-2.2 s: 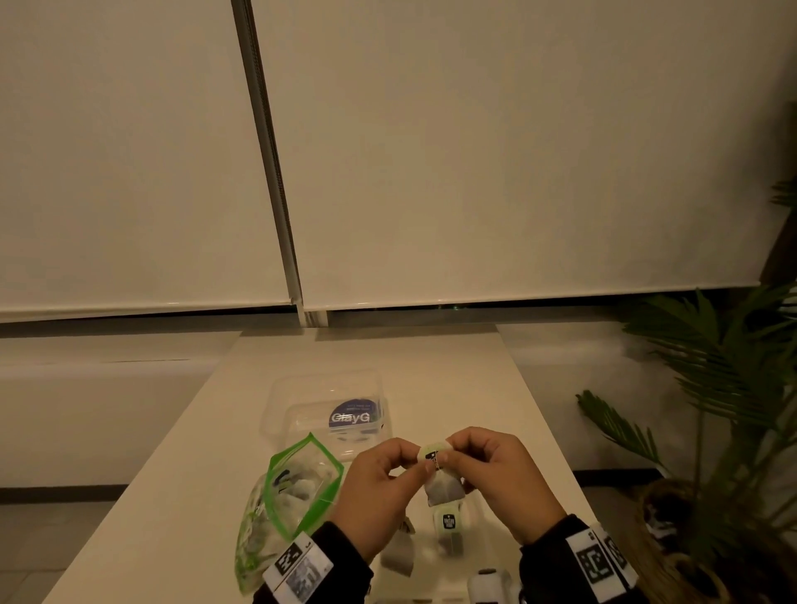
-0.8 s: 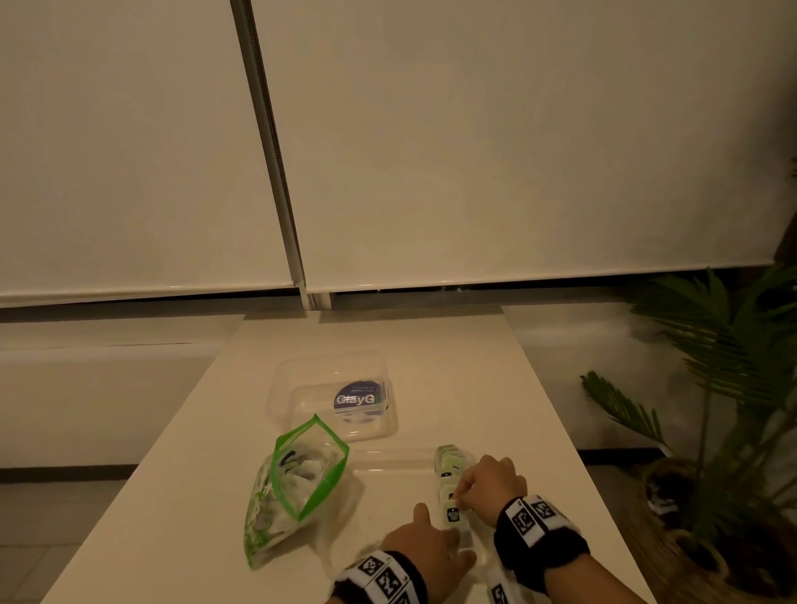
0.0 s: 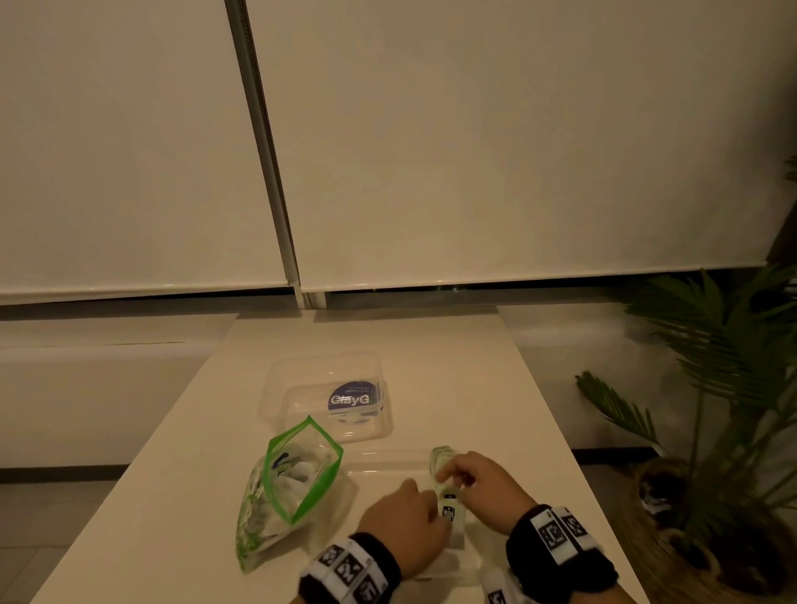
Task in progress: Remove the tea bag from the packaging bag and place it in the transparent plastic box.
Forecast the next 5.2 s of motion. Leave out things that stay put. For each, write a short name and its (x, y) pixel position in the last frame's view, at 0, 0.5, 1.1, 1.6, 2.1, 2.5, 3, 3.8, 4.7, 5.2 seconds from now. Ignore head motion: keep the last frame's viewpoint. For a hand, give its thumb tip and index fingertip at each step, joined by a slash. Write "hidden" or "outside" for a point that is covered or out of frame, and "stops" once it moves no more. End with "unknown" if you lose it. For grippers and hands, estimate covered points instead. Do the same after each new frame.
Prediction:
tea bag with green tag: hidden (392, 448) (381, 468) (457, 371) (464, 376) (384, 442) (381, 435) (404, 433) (418, 392) (410, 410)
tea bag with green tag: hidden hidden (352, 429) (330, 446) (311, 462) (324, 461) (328, 487) (373, 419) (332, 515) (355, 524)
left hand: (448, 517)/(433, 522) (372, 413)/(397, 403) (363, 390)/(389, 374) (369, 425)/(377, 430) (341, 408)/(344, 419) (337, 372)/(338, 384) (340, 378)/(342, 397) (382, 437)/(381, 403) (380, 429)/(381, 434) (378, 416)/(396, 410)
right hand: (470, 493)/(440, 486) (406, 441)/(396, 442) (387, 459)/(379, 465) (464, 373)/(451, 369) (476, 377)/(473, 383) (377, 436)/(368, 433) (347, 438)/(341, 420) (402, 397)/(392, 402) (427, 393)/(423, 408) (407, 424)/(399, 407)

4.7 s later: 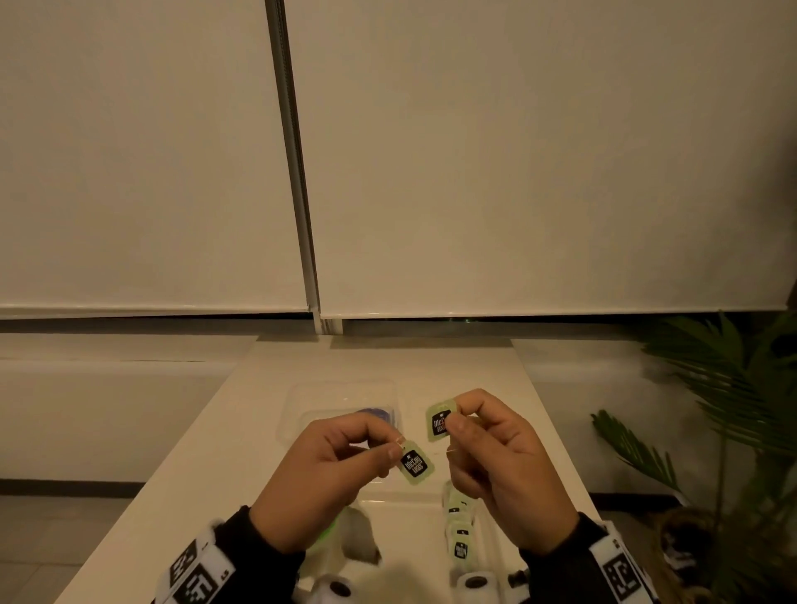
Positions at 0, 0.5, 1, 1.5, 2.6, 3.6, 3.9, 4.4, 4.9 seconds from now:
tea bag with green tag: (442, 421) (434, 437) (466, 402) (496, 395) (485, 386) (447, 557) (474, 564) (513, 532) (489, 509)
tea bag with green tag: (359, 536) (382, 545) (382, 546) (342, 545) (371, 576) (389, 581) (353, 576) (351, 576) hidden
left hand: (406, 454)/(405, 459) (406, 441)/(421, 437) (416, 464)/(427, 440) (402, 460)/(396, 469) (409, 474)/(403, 476) (401, 456)/(398, 456) (390, 462)/(394, 458) (388, 455)/(385, 474) (475, 560)/(482, 560)
right hand: (451, 422)/(446, 436) (432, 450)/(423, 434) (480, 415)/(460, 423) (517, 413)/(489, 418) (496, 392)/(474, 392) (408, 500)/(387, 460) (440, 480)/(446, 466) (484, 443)/(474, 453) (442, 461)/(446, 474)

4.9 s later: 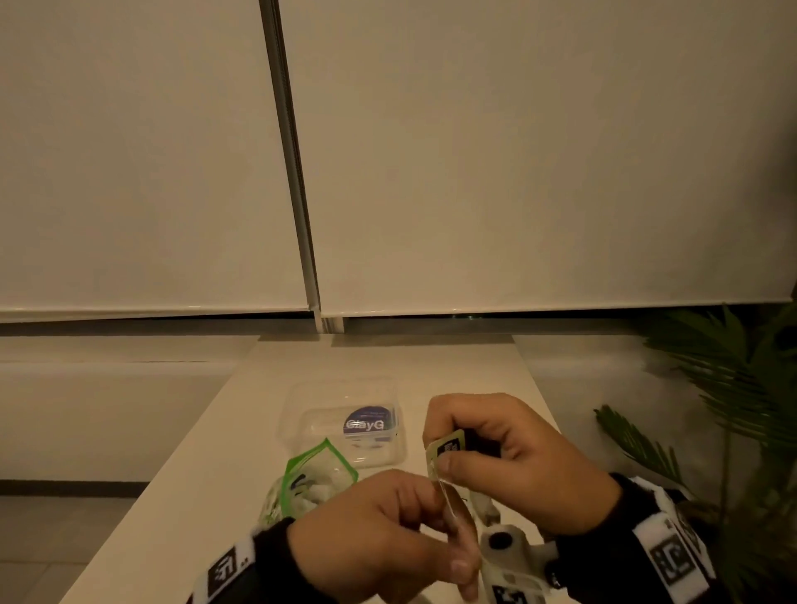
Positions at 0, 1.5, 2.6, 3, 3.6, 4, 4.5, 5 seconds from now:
tea bag with green tag: (483, 504) (483, 377) (442, 474) (434, 471) (435, 442) (460, 420) (422, 467) (409, 468)
tea bag with green tag: hidden hidden (373, 504) (380, 462) (357, 460) (364, 574) (353, 543) (376, 537)
left hand: (469, 556)/(476, 556) (375, 373)/(410, 394) (426, 424)/(426, 429) (412, 384)/(421, 396) (389, 369)/(396, 377) (422, 505)/(419, 517) (397, 469)/(413, 468) (386, 447)/(404, 444)
right hand: (436, 457)/(439, 470) (433, 322)/(433, 330) (422, 389)/(413, 364) (421, 452)/(411, 440) (425, 431)/(400, 450) (451, 397)/(451, 388) (408, 460)/(408, 463) (407, 457)/(402, 456)

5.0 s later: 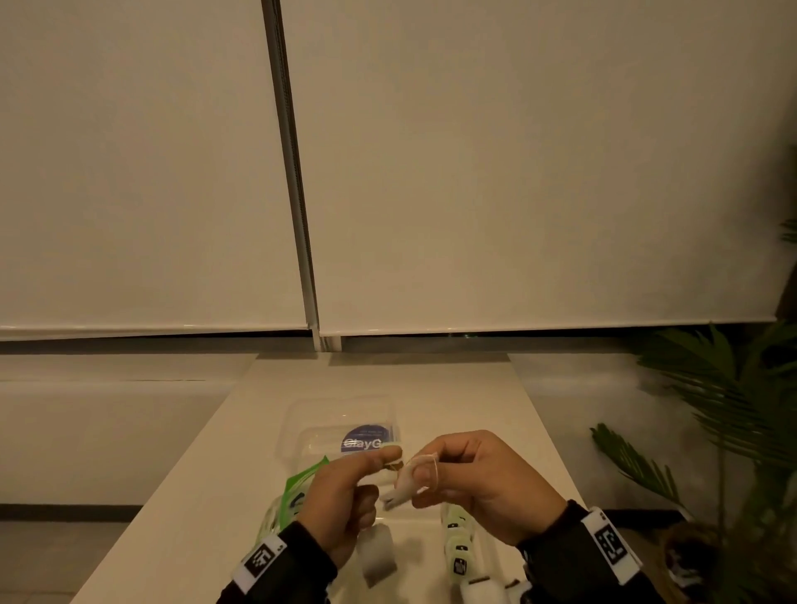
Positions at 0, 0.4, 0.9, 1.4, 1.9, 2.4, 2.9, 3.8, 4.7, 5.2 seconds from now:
tea bag with green tag: (408, 484) (408, 454) (419, 479) (425, 503) (424, 498) (421, 490) (415, 499) (402, 485) (411, 479) (410, 474)
tea bag with green tag: (376, 554) (369, 536) (373, 566) (357, 528) (361, 524) (366, 520) (364, 523) (367, 555) (368, 537) (354, 511)
left hand: (386, 464)/(404, 460) (392, 468)/(389, 435) (390, 483)/(390, 478) (412, 467)/(425, 461) (400, 458)/(425, 448) (394, 454)/(414, 441) (393, 459)/(418, 450) (399, 461)/(405, 453) (402, 457)/(412, 466) (393, 449)/(391, 453)
right hand: (407, 472)/(402, 471) (421, 434)/(411, 439) (422, 447)/(414, 458) (427, 475)/(415, 486) (419, 456)/(403, 476) (427, 456)/(400, 473) (432, 474)/(396, 484) (417, 446)/(390, 472) (424, 455)/(403, 483) (428, 446)/(398, 470)

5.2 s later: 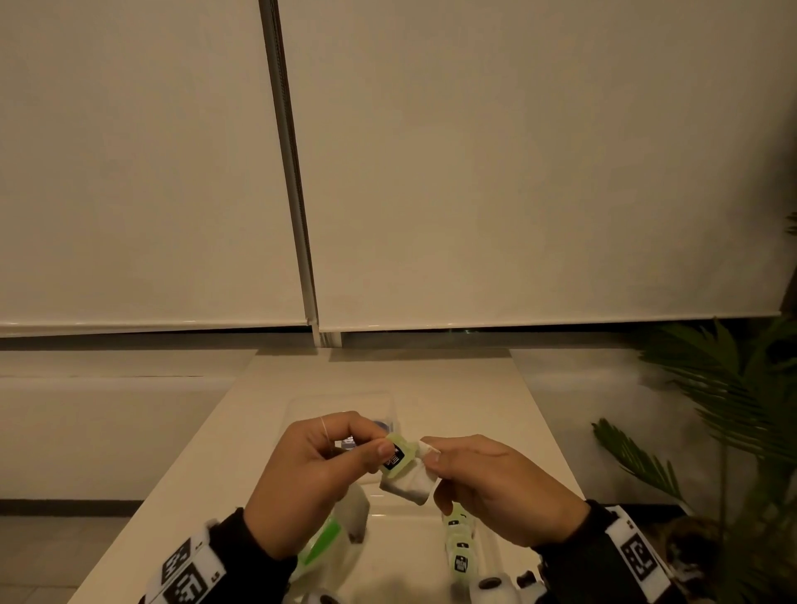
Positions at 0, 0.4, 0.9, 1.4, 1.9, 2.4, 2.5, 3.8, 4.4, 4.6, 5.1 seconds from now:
tea bag with green tag: (410, 475) (403, 480) (408, 474) (415, 467) (421, 462) (415, 465) (416, 466) (434, 481) (439, 484) (445, 494) (448, 489)
tea bag with green tag: (352, 513) (356, 523) (352, 522) (363, 550) (363, 530) (359, 543) (359, 546) (398, 552) (410, 561) (407, 557) (417, 557)
left hand: (392, 449)/(391, 453) (394, 452)/(396, 460) (403, 446)/(406, 457) (401, 456)/(405, 460) (408, 452)/(410, 452) (409, 450)/(421, 447) (413, 452)/(421, 444) (425, 481)/(428, 474) (431, 482)/(430, 473) (441, 480)/(441, 487) (444, 484)/(445, 490)
right hand: (429, 446)/(398, 470) (422, 460)/(396, 486) (414, 446)/(383, 459) (417, 446)/(389, 418) (424, 448)/(416, 438) (428, 454)/(421, 442) (428, 454)/(424, 442) (444, 471)/(449, 479) (453, 480)/(460, 485) (458, 488)/(463, 493) (462, 486)/(469, 492)

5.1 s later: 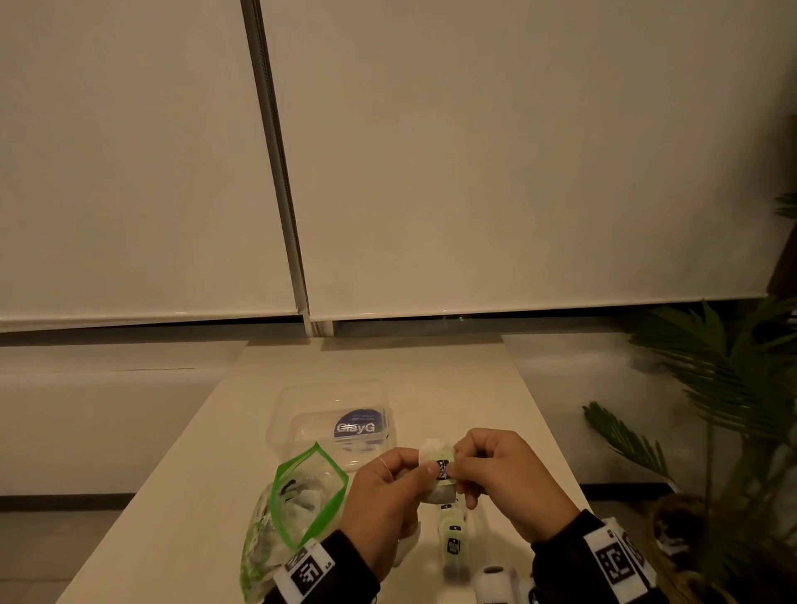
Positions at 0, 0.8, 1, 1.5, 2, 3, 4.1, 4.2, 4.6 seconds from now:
tea bag with green tag: (438, 475) (455, 490) (451, 495) (461, 564) (454, 560) hidden (453, 577) stops
tea bag with green tag: (407, 542) (430, 590) (432, 585) hidden hidden (403, 532) (409, 516) (404, 524) (402, 543)
left hand: (434, 469)/(435, 476) (446, 492)/(462, 503) (445, 491)/(456, 507) (429, 569)/(431, 567) (414, 568)/(426, 565) (394, 426)/(426, 434) (390, 539)/(398, 542) (394, 524)/(401, 529) (407, 497)/(410, 498)
right hand: (451, 471)/(459, 477) (458, 479)/(476, 488) (453, 489)/(465, 476) (477, 545)/(469, 551) (460, 525)/(448, 537) (383, 528)/(388, 539) (398, 484)/(405, 495) (395, 498)/(398, 507) (392, 520)/(403, 533)

